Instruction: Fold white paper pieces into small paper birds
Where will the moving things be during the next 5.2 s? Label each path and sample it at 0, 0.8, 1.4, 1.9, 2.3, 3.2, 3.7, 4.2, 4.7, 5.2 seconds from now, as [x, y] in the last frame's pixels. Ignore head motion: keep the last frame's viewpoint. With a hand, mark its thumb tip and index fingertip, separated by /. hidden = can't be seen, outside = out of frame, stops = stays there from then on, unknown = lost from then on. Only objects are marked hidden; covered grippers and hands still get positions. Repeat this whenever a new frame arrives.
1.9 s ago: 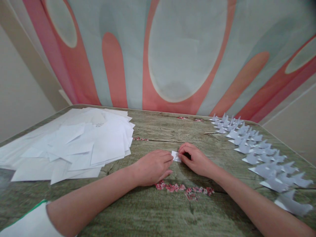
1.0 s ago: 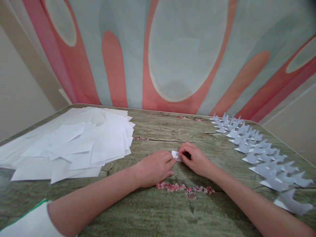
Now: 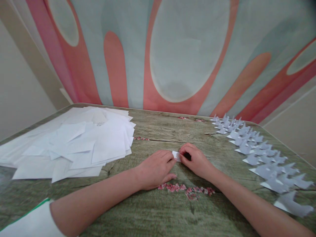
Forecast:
left hand: [176, 180]/[177, 164] [176, 177]/[177, 164] [176, 176]/[178, 162] [176, 176]/[177, 163] [176, 174]/[174, 165] [174, 169]/[178, 160] [173, 171]/[176, 162] [168, 157]/[176, 150] [169, 160]/[178, 153] [173, 164]/[176, 155]
right hand: [182, 156]/[181, 158] [182, 156]/[181, 152] [188, 158]/[177, 155] [183, 162]/[178, 158] [182, 161]/[180, 158] [184, 164]/[178, 157] [186, 165]/[181, 162] [185, 164]/[180, 160] [184, 163]/[176, 158] [183, 165]/[172, 160]

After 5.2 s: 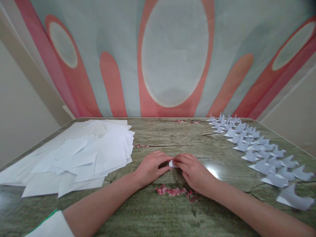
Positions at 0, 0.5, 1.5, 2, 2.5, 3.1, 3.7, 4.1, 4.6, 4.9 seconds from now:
left hand: [172, 168]/[175, 159] [171, 166]/[173, 164] [173, 162]/[174, 163] [173, 160]/[173, 162] [172, 161]/[172, 162] [170, 167]/[175, 163] [171, 170]/[176, 165] [169, 171]/[175, 164] [171, 162]/[173, 161] [173, 159]/[173, 153]
right hand: [182, 169]/[172, 165] [185, 166]/[172, 167] [192, 168]/[174, 162] [195, 170]/[172, 166] [194, 173]/[174, 168] [192, 174]/[174, 168] [191, 171]/[173, 169] stops

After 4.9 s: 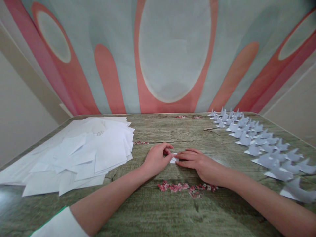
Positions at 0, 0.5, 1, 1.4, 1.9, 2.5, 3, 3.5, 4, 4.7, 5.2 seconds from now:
left hand: [174, 155]/[173, 150] [173, 155]/[173, 153] [173, 156]/[174, 154] [172, 156]/[174, 154] [172, 156]/[172, 153] [168, 154]/[171, 154] [170, 155]/[168, 158] [169, 155]/[168, 158] [171, 156]/[169, 158] [170, 157]/[168, 153] [169, 156]/[169, 152]

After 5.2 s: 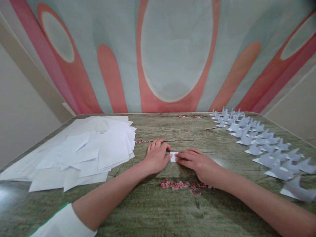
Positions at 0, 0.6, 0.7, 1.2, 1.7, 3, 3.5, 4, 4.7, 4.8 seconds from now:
small folded white paper: [173, 157] [175, 155] [175, 156] [175, 157] [176, 157] [177, 158] [179, 163] [180, 156] stops
left hand: [170, 155]/[170, 151] [177, 171]/[178, 157] [177, 171]/[178, 156] [175, 164]/[176, 156] [175, 163]/[176, 158] [178, 162]/[178, 158] [176, 165]/[178, 164] [180, 167]/[181, 161] [178, 165]/[177, 165] [177, 164]/[177, 164]
right hand: [192, 166]/[176, 163] [192, 167]/[176, 162] [192, 167]/[176, 163] [190, 166]/[176, 164] [192, 160]/[179, 159] [182, 162]/[182, 163] [183, 164]/[183, 166] [186, 159]/[185, 162] stops

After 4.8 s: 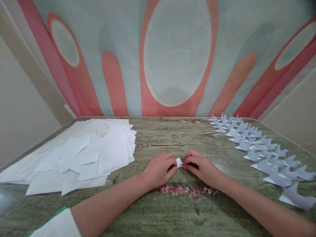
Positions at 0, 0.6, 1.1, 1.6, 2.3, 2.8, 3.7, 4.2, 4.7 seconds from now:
left hand: [177, 169]/[177, 169] [178, 168]/[180, 167] [177, 168]/[180, 167] [177, 167]/[179, 167] [177, 167]/[180, 167] [177, 168]/[182, 164] [177, 171]/[180, 168] stops
right hand: [185, 166]/[184, 168] [184, 165]/[185, 168] [187, 163]/[186, 166] [185, 163]/[186, 164] [185, 165]/[185, 166] [185, 165]/[185, 168] [186, 165]/[186, 167] [187, 165]/[188, 166] [198, 168]/[183, 167]

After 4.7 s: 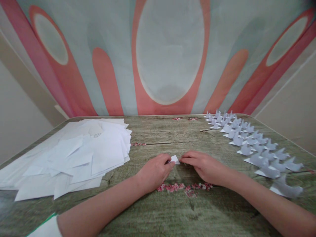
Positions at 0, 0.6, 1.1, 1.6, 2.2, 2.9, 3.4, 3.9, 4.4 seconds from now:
small folded white paper: [175, 160] [174, 159] [173, 158] [173, 158] [172, 158] [172, 159] [171, 163] [172, 166] [171, 168]
right hand: [193, 165]/[178, 165] [184, 169]/[177, 168] [182, 169]/[176, 165] [183, 167]/[176, 165] [183, 166]/[177, 166] [188, 166]/[174, 164] [182, 175]/[171, 173] [180, 168]/[171, 163] [178, 171]/[173, 173]

